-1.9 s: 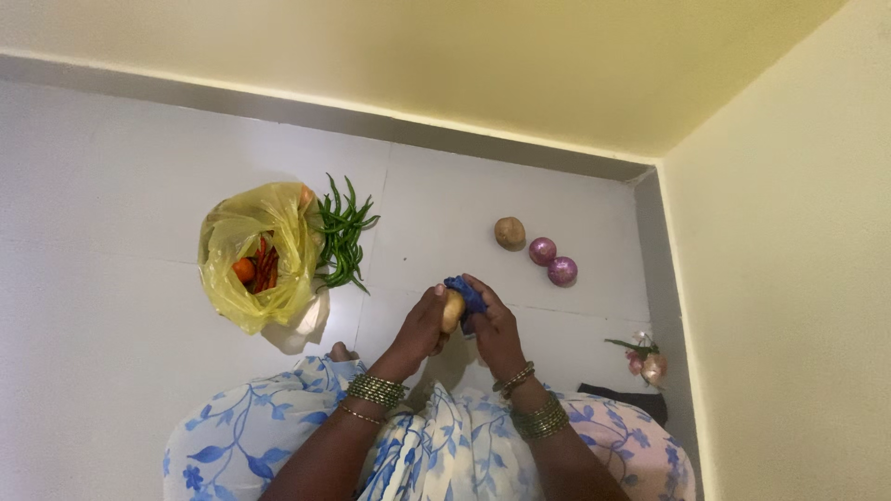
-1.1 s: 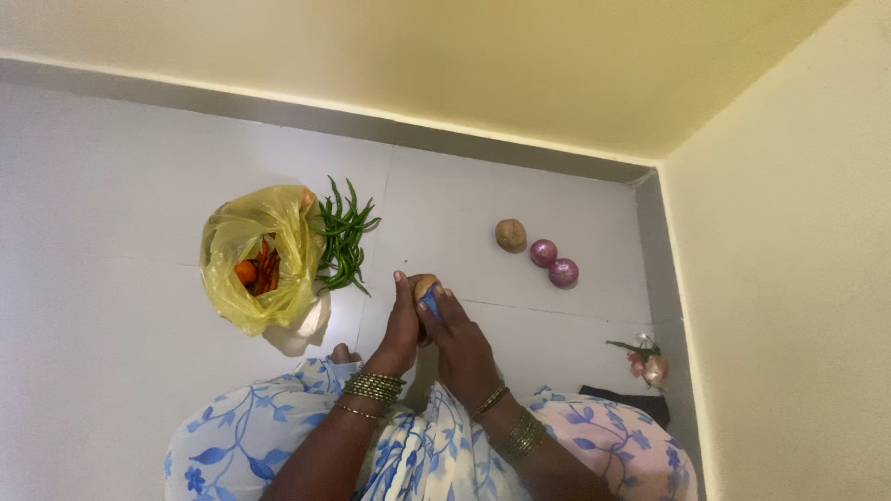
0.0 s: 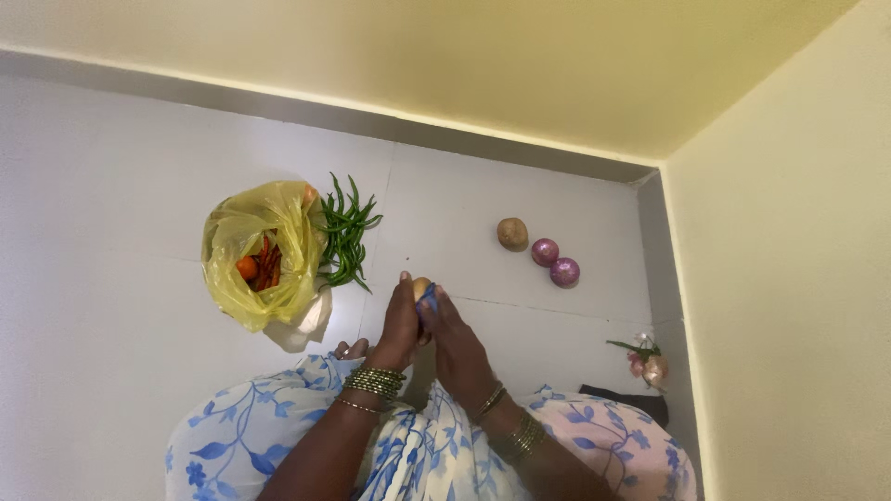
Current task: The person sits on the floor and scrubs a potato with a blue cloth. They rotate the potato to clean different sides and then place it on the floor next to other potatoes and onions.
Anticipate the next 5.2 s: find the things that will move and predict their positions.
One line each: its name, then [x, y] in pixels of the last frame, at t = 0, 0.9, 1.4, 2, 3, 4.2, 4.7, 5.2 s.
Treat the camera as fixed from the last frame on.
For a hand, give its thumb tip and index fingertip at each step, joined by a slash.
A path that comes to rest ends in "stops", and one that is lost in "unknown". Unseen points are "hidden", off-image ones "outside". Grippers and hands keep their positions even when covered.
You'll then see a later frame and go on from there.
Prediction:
light brown potato: [420, 289] [447, 314] [424, 292] [439, 317] [420, 297] [427, 311] [430, 307] [436, 312]
blue cloth: [429, 298] [461, 299] [433, 294] [446, 299] [426, 306] [434, 301] [436, 299] [455, 306]
left hand: [404, 274]/[429, 291] [424, 283]/[451, 305] [411, 275]/[431, 297] [426, 288]/[440, 306] [408, 281]/[423, 301] [412, 286]/[426, 303] [430, 276]/[430, 292] [426, 290]/[434, 297]
right hand: [443, 332]/[429, 297] [466, 324]/[458, 284] [452, 332]/[435, 297] [461, 321]/[450, 286] [445, 339]/[428, 307] [450, 322]/[437, 290] [456, 321]/[437, 290] [456, 329]/[448, 291]

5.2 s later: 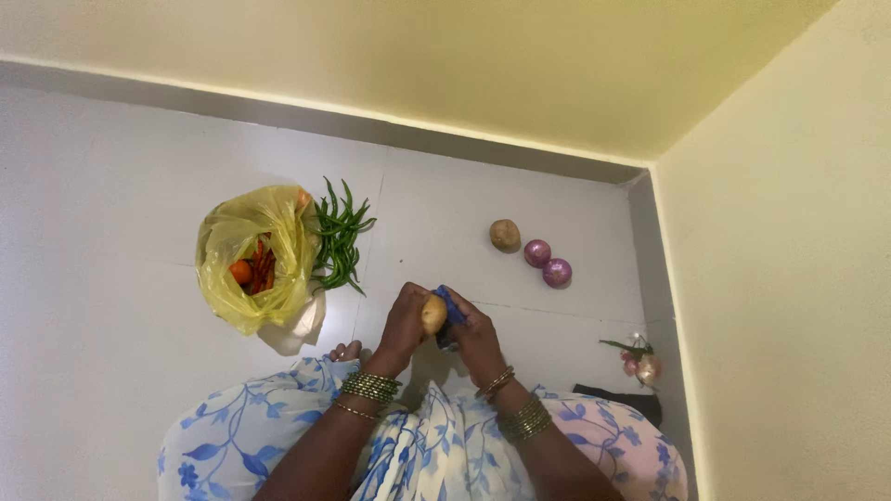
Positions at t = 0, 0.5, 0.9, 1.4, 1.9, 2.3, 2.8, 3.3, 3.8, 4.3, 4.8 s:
light brown potato: [433, 313] [415, 299] [426, 316] [442, 319] [420, 301] [438, 324] [443, 315] [418, 299] [424, 306] [433, 314] [425, 309]
blue cloth: [451, 308] [426, 299] [432, 305] [457, 307] [429, 299] [440, 307] [460, 304] [433, 295] [431, 300] [453, 306] [437, 301]
left hand: [422, 291]/[430, 299] [397, 274]/[425, 294] [405, 279]/[422, 293] [428, 296]/[431, 297] [409, 286]/[418, 295] [427, 295]/[430, 298] [430, 290]/[440, 296] [400, 277]/[418, 286] [416, 279]/[431, 292] [416, 286]/[433, 299] [399, 275]/[434, 300]
right hand: [453, 330]/[444, 292] [448, 330]/[424, 301] [451, 329]/[433, 298] [455, 327]/[447, 293] [443, 332]/[421, 303] [456, 323]/[439, 297] [461, 325]/[450, 292] [445, 332]/[433, 295] [449, 324]/[426, 299] [445, 332]/[445, 284] [447, 324]/[439, 290]

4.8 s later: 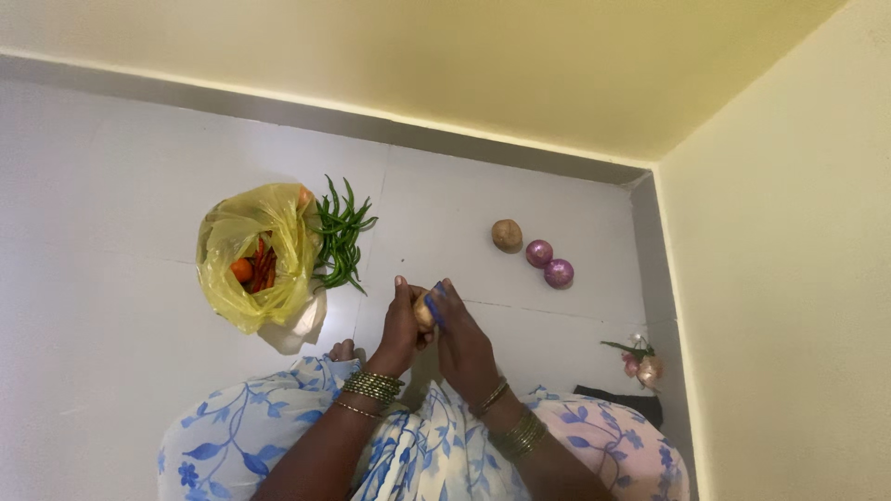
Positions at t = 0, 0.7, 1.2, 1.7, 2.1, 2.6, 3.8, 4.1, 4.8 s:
light brown potato: [423, 310] [428, 312] [432, 310] [413, 297] [425, 309] [435, 312] [438, 319] [441, 320] [438, 327]
blue cloth: [436, 302] [437, 301] [451, 307] [420, 315] [439, 305] [454, 310] [452, 306] [457, 307] [440, 310]
left hand: [398, 276]/[433, 301] [411, 282]/[434, 302] [416, 286]/[432, 297] [394, 282]/[414, 289] [411, 287]/[428, 300] [420, 291]/[435, 303] stops
right hand: [446, 325]/[438, 291] [451, 323]/[441, 286] [450, 325]/[455, 286] [438, 345]/[428, 304] [451, 328]/[447, 289] [457, 329]/[451, 292] [457, 320]/[444, 290] [460, 326]/[449, 294] [455, 321]/[438, 295]

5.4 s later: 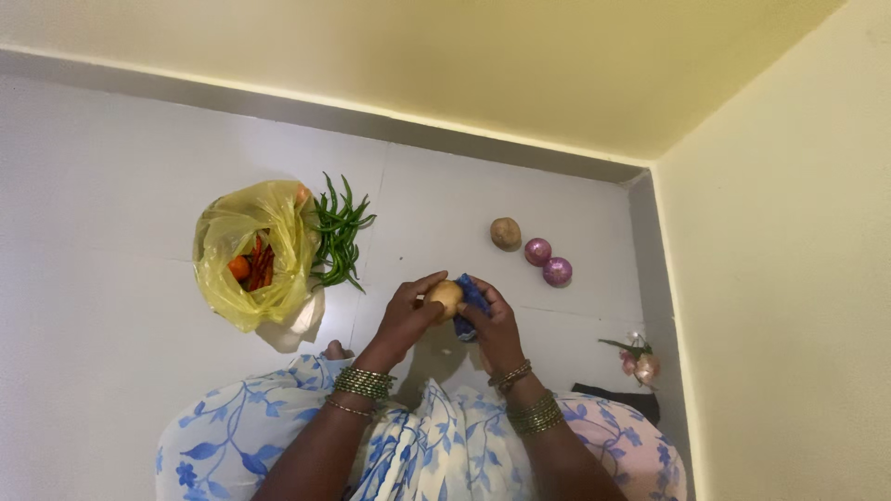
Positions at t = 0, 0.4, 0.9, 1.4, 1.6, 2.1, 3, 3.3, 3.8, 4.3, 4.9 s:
blue cloth: [471, 301] [472, 300] [469, 300] [472, 299] [470, 301] [471, 298] [466, 297] [466, 292] [447, 289] [467, 293] [472, 291]
left hand: [441, 308]/[444, 277] [455, 311]/[445, 270] [451, 309]/[444, 273] [449, 312]/[446, 270] [453, 311]/[447, 272] [436, 288]/[443, 275] [449, 304]/[452, 287] [447, 297]/[447, 275] [431, 287]/[435, 268] [444, 298]/[445, 276] [445, 295]/[449, 278]
right hand: [462, 304]/[463, 280] [456, 309]/[466, 278] [453, 311]/[463, 277] [457, 308]/[466, 276] [454, 310]/[464, 279] [460, 300]/[467, 271] [472, 295]/[460, 282] [473, 294]/[463, 273] [455, 309]/[445, 281] [474, 293]/[465, 272] [478, 292]/[472, 271]

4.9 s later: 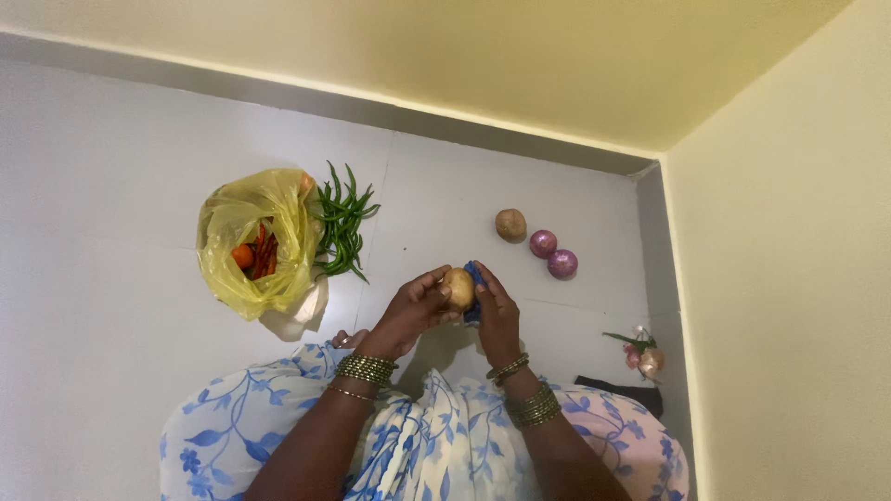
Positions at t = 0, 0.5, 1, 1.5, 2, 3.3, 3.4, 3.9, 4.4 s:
light brown potato: [458, 288] [445, 276] [443, 272] [456, 293] [460, 295] [457, 293] [458, 295] [454, 289] [438, 269]
blue cloth: [475, 284] [460, 278] [451, 280] [463, 279] [471, 281] [467, 282] [469, 284] [467, 285] [448, 281]
left hand: [448, 287]/[452, 271] [438, 276]/[440, 263] [437, 275]/[438, 261] [449, 289]/[455, 272] [454, 295]/[456, 274] [449, 291]/[453, 272] [450, 291]/[453, 272] [446, 283]/[450, 269] [430, 273]/[431, 256]
right hand: [481, 285]/[475, 264] [464, 295]/[466, 267] [461, 300]/[455, 269] [474, 289]/[466, 267] [479, 287]/[473, 267] [474, 287]/[463, 266] [476, 288]/[465, 268] [473, 288]/[467, 264] [460, 309]/[441, 276]

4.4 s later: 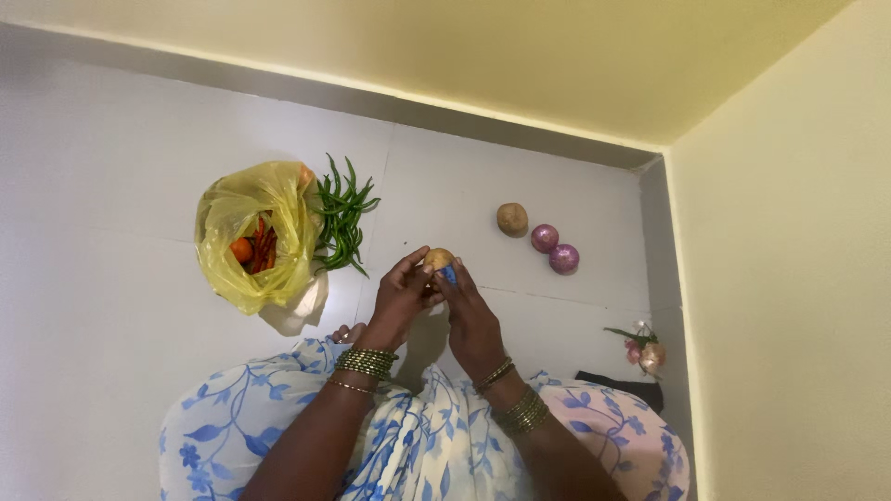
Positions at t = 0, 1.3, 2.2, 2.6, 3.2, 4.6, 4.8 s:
light brown potato: [437, 263] [456, 289] [428, 265] [434, 269] [447, 285] [433, 267] [437, 267]
blue cloth: [447, 276] [473, 291] [440, 279] [448, 274] [461, 283] [449, 267] [452, 269]
left hand: [429, 267]/[430, 250] [452, 288]/[454, 269] [421, 270]/[417, 257] [429, 276]/[427, 258] [446, 291]/[444, 265] [431, 272]/[425, 255] [436, 275]/[432, 255]
right hand: [459, 304]/[441, 270] [478, 283]/[465, 264] [446, 306]/[432, 274] [455, 301]/[440, 269] [466, 283]/[457, 259] [457, 300]/[443, 264] [457, 296]/[445, 263]

